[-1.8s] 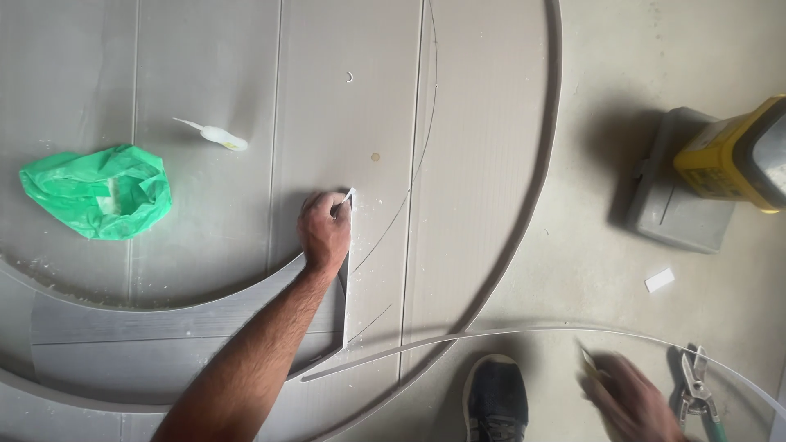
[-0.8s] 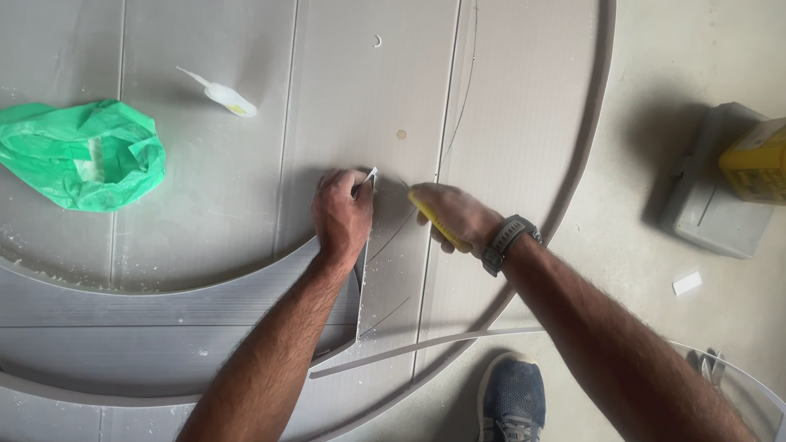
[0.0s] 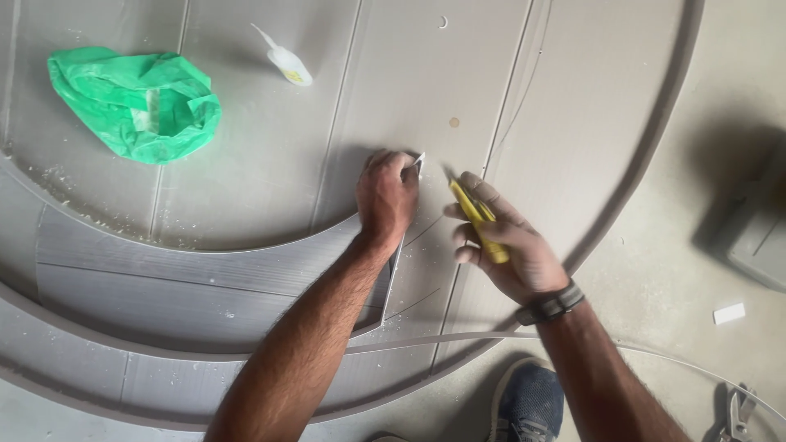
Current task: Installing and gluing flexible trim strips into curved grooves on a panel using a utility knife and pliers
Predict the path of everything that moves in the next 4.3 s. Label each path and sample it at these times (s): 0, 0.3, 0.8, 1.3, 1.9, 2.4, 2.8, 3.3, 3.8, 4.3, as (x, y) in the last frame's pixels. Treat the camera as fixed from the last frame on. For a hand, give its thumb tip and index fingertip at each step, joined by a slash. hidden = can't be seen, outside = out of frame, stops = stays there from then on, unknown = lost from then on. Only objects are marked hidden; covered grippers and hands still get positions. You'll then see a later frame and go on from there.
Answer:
yellow utility knife: (475, 217) (492, 200) (480, 149) (469, 139) (468, 162) (473, 160) (473, 163) stops
flexible white trim strip: (215, 250) (222, 250) (233, 248) stops
right hand: (480, 229)/(462, 178) (465, 234)/(479, 169) (462, 146)/(461, 155) (447, 140)/(446, 158) (445, 164)/(442, 170) (449, 161)/(447, 168) (451, 162)/(445, 174) (452, 165)/(454, 158) (450, 165)/(451, 153) (455, 164)/(450, 161)

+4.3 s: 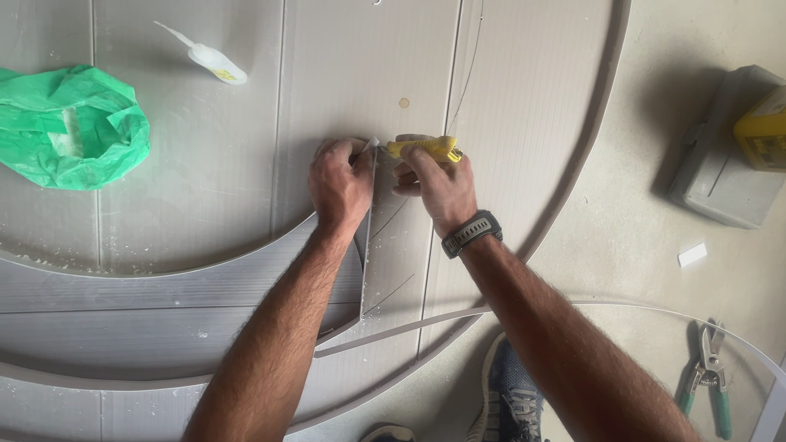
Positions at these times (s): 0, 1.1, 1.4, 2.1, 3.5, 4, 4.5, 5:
yellow utility knife: (424, 149) (692, 431) (614, 393) (610, 400) stops
green-handled metal snips: (711, 368) (711, 368) (711, 368) (707, 369) (478, 330) (372, 249) (376, 244) (372, 242)
flexible white trim strip: (189, 270) (199, 275) (206, 278) (250, 282) (175, 300) (190, 301) stops
left hand: (373, 151)/(368, 157) (376, 177)/(381, 171) (386, 200)/(389, 217) (392, 224)/(389, 241) (344, 191)/(346, 215) (343, 179)/(356, 192) (355, 175)/(365, 193) (353, 174)/(365, 187)
right hand: (401, 149)/(399, 145) (668, 441)/(672, 388) (617, 422)/(622, 380) (684, 371)/(688, 365) (538, 321)/(508, 300) (428, 236)/(422, 233) (434, 232)/(419, 222) (428, 228)/(418, 224)

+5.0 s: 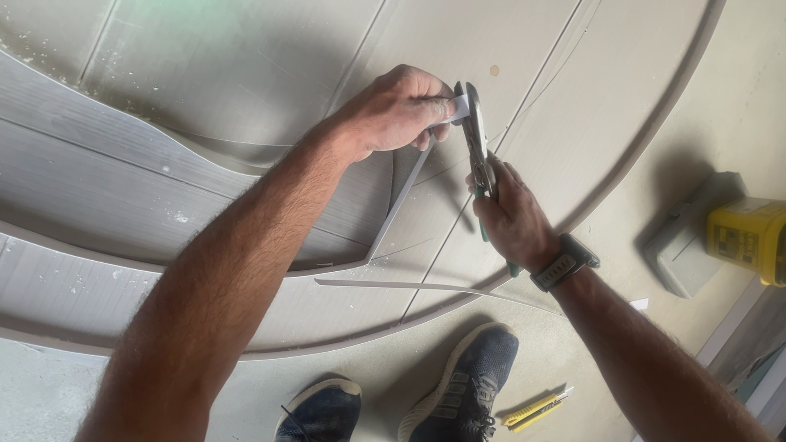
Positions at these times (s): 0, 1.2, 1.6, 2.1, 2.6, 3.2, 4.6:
green-handled metal snips: (483, 172) (481, 161) (481, 160) (481, 160) (480, 160) (483, 155) (620, 325)
flexible white trim strip: (221, 166) (229, 162) (227, 161) (228, 162) (226, 161) (225, 161) (252, 142)
left hand: (461, 104)/(457, 126) (463, 104)/(456, 126) (464, 104)/(455, 129) (469, 103)/(449, 130) (472, 101)/(451, 131) (466, 101)/(454, 125) (436, 103)/(431, 112)
right hand: (484, 194)/(471, 187) (484, 199)/(471, 163) (483, 199)/(469, 172) (481, 197)/(470, 165) (484, 196)/(472, 166) (484, 189)/(473, 148) (591, 334)/(620, 322)

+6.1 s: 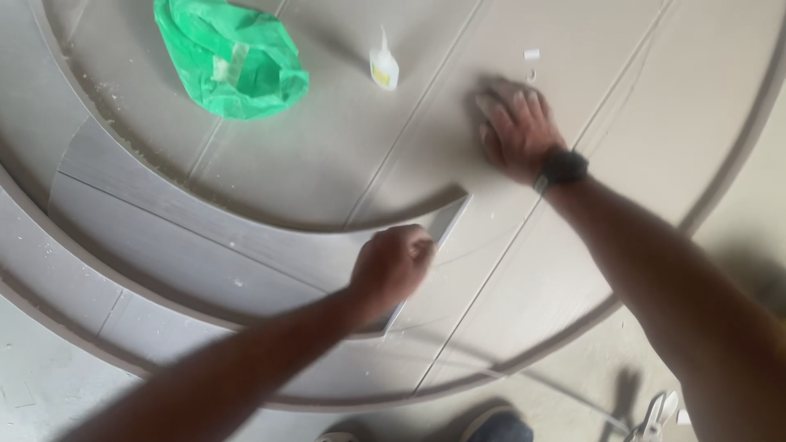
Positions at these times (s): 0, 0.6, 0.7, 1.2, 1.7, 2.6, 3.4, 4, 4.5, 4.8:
flexible white trim strip: (221, 206) (221, 192) (225, 188) (216, 165) (238, 203) (226, 205) (227, 199) (222, 202) (228, 205) (222, 203)
left hand: (429, 245)/(427, 245) (452, 206)/(451, 215) (453, 203)/(453, 215) (462, 193)/(458, 207) (453, 206)/(458, 213) (322, 223)/(330, 230) (322, 222)/(333, 228) (272, 219)/(276, 219) (291, 221)/(295, 225) (290, 217)/(306, 224)

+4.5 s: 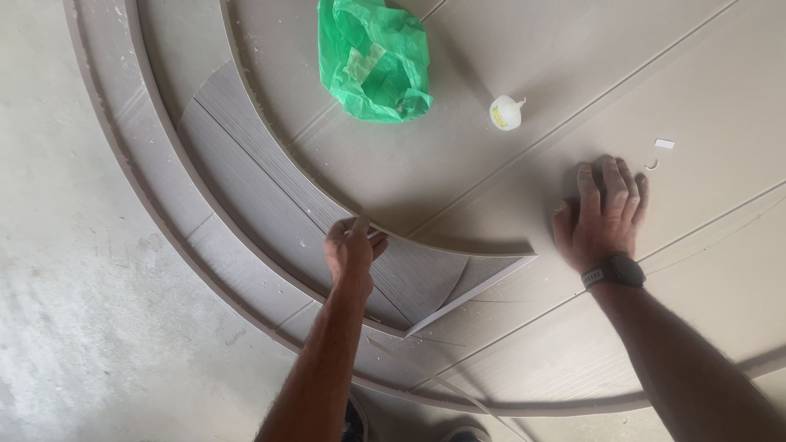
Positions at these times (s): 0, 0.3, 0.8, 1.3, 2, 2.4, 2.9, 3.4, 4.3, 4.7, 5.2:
flexible white trim strip: (319, 190) (315, 191) (312, 195) (312, 187) (313, 199) (295, 211) stops
large round grey panel: (516, 108) (516, 108) (516, 108) (516, 108) (516, 108) (516, 108) (466, 75) (462, 66) (488, 82) (485, 82) (501, 106)
left hand: (364, 219)/(366, 223) (365, 217)/(376, 227) (373, 225)/(384, 232) (353, 213)/(358, 217) (357, 218)/(356, 237) (214, 291)/(215, 289) (209, 281)/(213, 276) (211, 276)/(214, 270) (220, 270)/(219, 265) (232, 299)/(220, 262) (276, 241)/(278, 239)
right hand: (567, 206)/(584, 169) (568, 208)/(581, 170) (565, 207)/(580, 171) (566, 206)/(581, 168) (563, 209)/(579, 173) (608, 244)/(631, 219) (678, 367)/(708, 368) (694, 396)/(708, 398) (697, 383)/(682, 390) (697, 386)/(687, 391) (611, 297)/(627, 293)

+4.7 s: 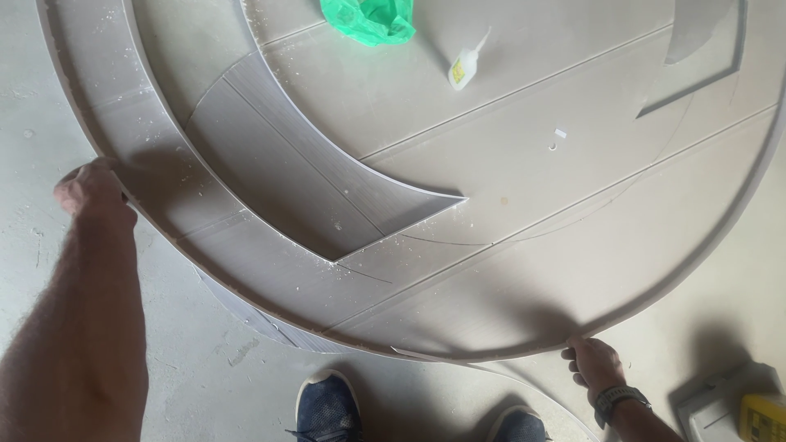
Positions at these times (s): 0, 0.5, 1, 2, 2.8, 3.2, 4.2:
flexible white trim strip: (319, 133) (319, 133) (334, 130) (333, 80) (309, 94) (336, 74) (340, 154)
large round grey panel: (442, 74) (450, 99) stops
left hand: (118, 213)/(117, 168) (215, 139)/(218, 138) (454, 197)/(452, 199) (461, 195)/(465, 197) (462, 206)/(456, 208) (468, 183)/(476, 182) (437, 207)/(445, 204)
right hand: (574, 343)/(566, 351) (524, 242)/(532, 250) (461, 161)/(460, 147) (472, 151)/(464, 140) (454, 170)/(457, 147) (468, 151)/(464, 140) (468, 160)/(460, 143)

